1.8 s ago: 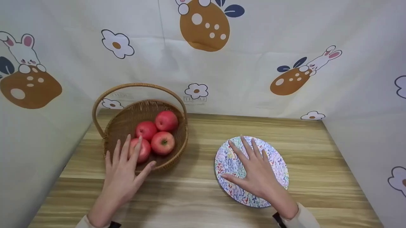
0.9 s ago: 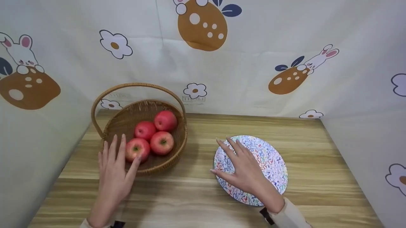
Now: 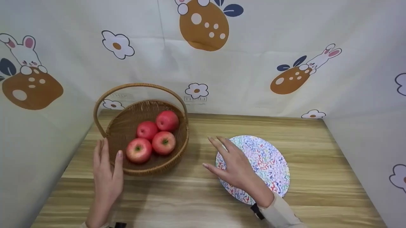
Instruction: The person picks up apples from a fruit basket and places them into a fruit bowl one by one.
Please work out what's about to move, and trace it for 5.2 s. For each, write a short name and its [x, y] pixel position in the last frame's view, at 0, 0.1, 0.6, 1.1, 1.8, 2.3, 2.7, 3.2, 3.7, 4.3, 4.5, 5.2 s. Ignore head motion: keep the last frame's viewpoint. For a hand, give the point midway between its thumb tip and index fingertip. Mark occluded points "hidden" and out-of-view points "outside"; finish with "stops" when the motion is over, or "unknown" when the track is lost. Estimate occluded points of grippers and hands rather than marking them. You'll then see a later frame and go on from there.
right hand: [204, 152] [203, 151] [197, 149] [190, 149] [181, 146] [173, 142] [168, 140] [162, 140] [156, 140] stops

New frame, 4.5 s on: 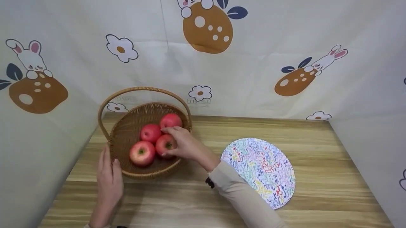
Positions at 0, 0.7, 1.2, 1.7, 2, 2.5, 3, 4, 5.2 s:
right hand: [160, 143] [158, 146] [157, 147] [155, 148] [155, 150] [158, 153] stops

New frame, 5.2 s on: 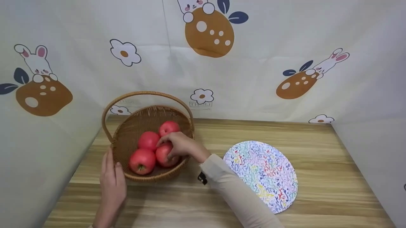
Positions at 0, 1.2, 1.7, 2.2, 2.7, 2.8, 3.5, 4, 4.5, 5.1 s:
red apple: [167, 155] [167, 154] [165, 151] [164, 151] [163, 150] [164, 149] [166, 148] [166, 149] [169, 148] [173, 150]
right hand: [160, 155] [157, 151] [155, 146] [154, 145] [155, 143] [155, 142] [158, 151] [161, 151] [165, 150] [168, 151]

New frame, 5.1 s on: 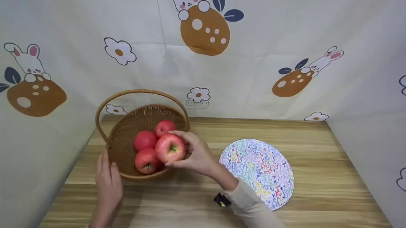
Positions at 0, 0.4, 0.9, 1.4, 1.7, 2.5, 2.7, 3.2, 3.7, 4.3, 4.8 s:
red apple: [170, 149] [173, 151] [180, 152] [190, 153] [199, 153] [209, 156] [213, 156] [220, 157] [224, 158] [229, 160] [233, 161]
right hand: [165, 150] [168, 152] [174, 153] [185, 154] [194, 154] [204, 157] [208, 158] [216, 159] [221, 159] [224, 161] [227, 162]

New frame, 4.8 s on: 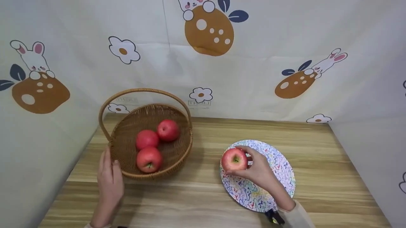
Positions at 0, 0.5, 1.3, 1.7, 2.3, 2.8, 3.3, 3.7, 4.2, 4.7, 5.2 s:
right hand: [229, 162] [230, 162] [232, 164] [231, 165] [232, 163] [234, 161] [234, 159] [232, 158] [226, 154] [218, 150] [210, 147]

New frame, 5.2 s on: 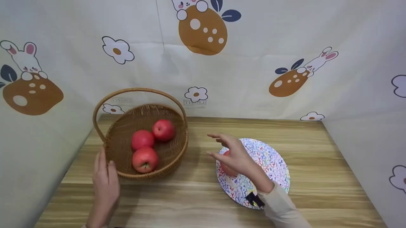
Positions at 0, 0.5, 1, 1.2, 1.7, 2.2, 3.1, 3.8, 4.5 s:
right hand: [206, 146] [194, 146] [184, 145] [181, 145] [173, 144] [166, 145] [156, 148] [151, 153] [147, 157]

